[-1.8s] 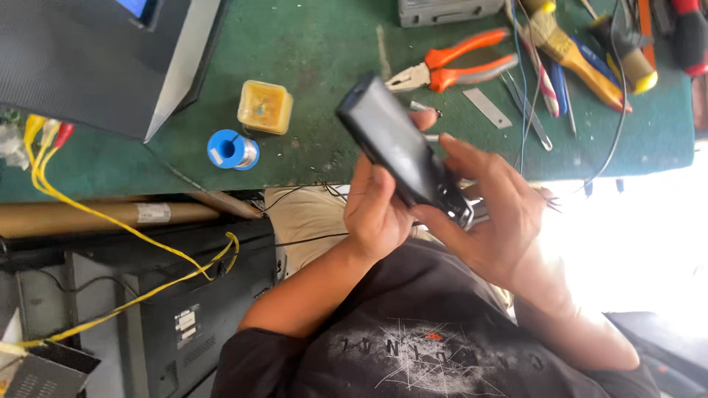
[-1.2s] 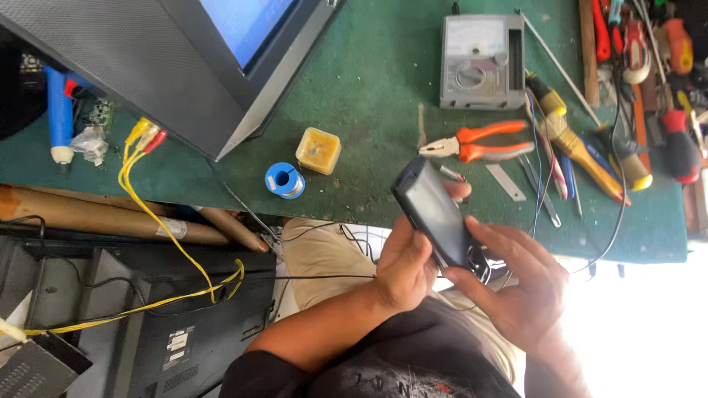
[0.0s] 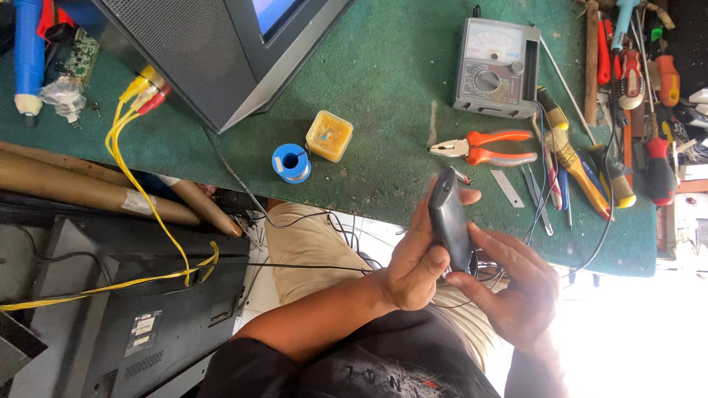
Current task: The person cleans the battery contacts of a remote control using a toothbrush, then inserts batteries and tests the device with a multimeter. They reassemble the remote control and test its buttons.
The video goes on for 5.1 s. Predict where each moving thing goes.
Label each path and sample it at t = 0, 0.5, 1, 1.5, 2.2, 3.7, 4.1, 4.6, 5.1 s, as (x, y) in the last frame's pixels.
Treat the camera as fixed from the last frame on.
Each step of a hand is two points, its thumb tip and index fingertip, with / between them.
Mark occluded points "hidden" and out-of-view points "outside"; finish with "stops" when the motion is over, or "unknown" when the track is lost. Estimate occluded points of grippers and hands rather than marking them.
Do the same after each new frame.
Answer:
black remote control: (451, 224) (445, 221) (437, 190) (410, 206) (455, 194) (471, 206) (470, 207) (466, 205) (455, 197)
left hand: (439, 254)/(455, 186) (436, 243)/(459, 188) (427, 204)/(447, 148) (382, 228)/(429, 170) (414, 176)/(453, 146) (427, 177)/(466, 146) (424, 177)/(461, 148) (421, 175)/(456, 146) (450, 187)/(443, 149)
right hand: (450, 278)/(474, 231) (446, 276)/(471, 229) (459, 290)/(494, 211) (467, 302)/(495, 259) (477, 288)/(499, 242) (485, 313)/(514, 280) (487, 314)/(512, 284) (491, 305)/(508, 284) (472, 285)/(489, 252)

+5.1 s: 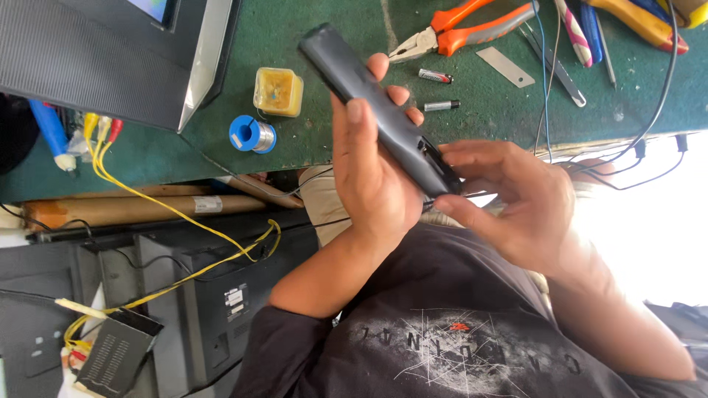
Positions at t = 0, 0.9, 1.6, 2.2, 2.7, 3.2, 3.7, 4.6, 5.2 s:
black remote control: (382, 115) (456, 194) (465, 193) (469, 199) (461, 209) (407, 154) (452, 233) (454, 228) (437, 189)
left hand: (352, 109)/(355, 63) (436, 201)/(492, 188) (450, 213)/(474, 174) (463, 213)/(485, 174) (443, 224)/(463, 196) (381, 150)/(397, 110) (432, 239)/(431, 223) (423, 239)/(424, 227) (396, 208)/(391, 175)
right hand: (438, 206)/(454, 163) (488, 185)/(482, 154) (498, 195)/(485, 173) (493, 212)/(491, 189) (481, 225)/(485, 191) (441, 201)/(453, 162) (471, 248)/(471, 229) (470, 258)/(479, 221) (481, 211)/(489, 191)

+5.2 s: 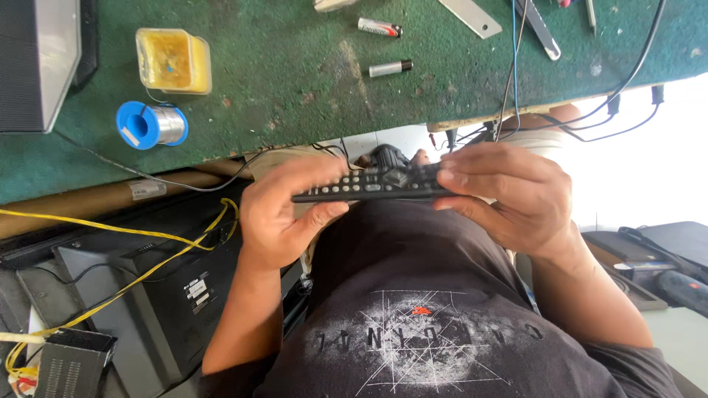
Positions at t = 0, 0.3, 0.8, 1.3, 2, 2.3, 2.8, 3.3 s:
black remote control: (389, 184) (391, 168) (395, 153) (381, 159) (373, 154) stops
left hand: (342, 212)/(333, 171) (334, 184)/(325, 154) (342, 181)/(330, 162) (372, 183)/(356, 168) (349, 170)/(340, 146) (346, 168)/(334, 163) (321, 169)/(311, 167) (314, 164)/(296, 154)
right hand: (441, 203)/(450, 181) (441, 188)/(460, 167) (443, 163)/(455, 134) (391, 168)/(398, 152) (394, 162)/(400, 147) (401, 166)/(406, 137) (419, 188)/(429, 120) (438, 165)/(444, 147)

